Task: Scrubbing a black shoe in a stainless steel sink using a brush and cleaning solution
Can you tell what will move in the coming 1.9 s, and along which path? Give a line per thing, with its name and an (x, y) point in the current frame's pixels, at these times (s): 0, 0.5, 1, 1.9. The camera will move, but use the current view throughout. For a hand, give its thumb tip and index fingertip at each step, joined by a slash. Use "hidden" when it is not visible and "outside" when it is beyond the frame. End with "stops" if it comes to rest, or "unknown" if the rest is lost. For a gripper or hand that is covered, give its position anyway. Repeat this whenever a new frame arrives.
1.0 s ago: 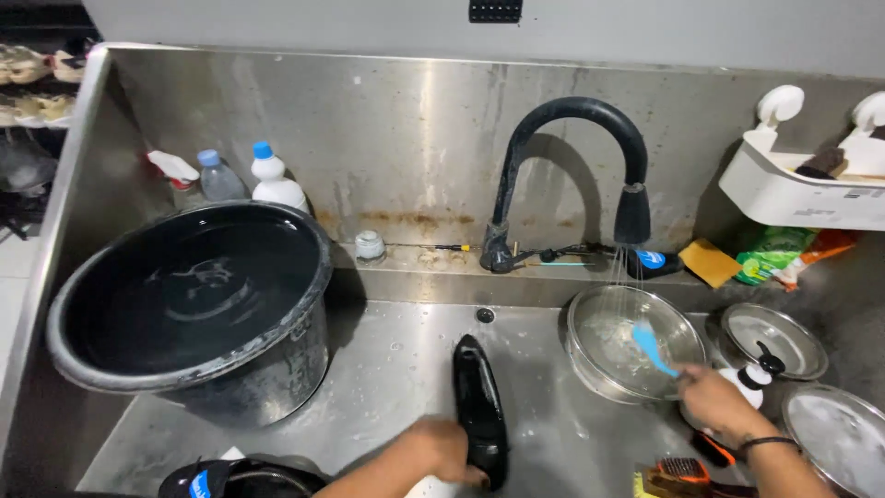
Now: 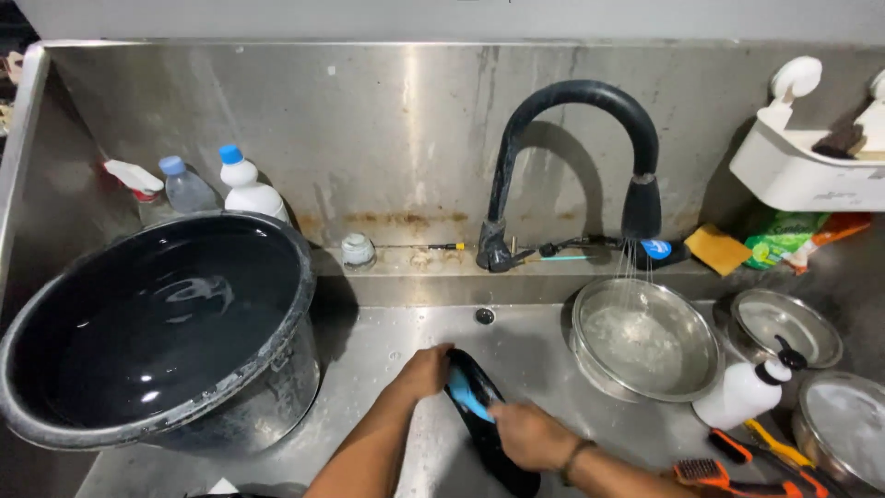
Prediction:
light blue scrub brush: (470, 397) (490, 389) (475, 386) (491, 409)
left hand: (446, 357)/(455, 351) (443, 354)/(450, 347) (449, 404)/(458, 362) (449, 410)/(459, 362)
right hand: (509, 409)/(495, 418) (518, 418)/(510, 418) (510, 398)/(498, 409) (543, 435)/(526, 435)

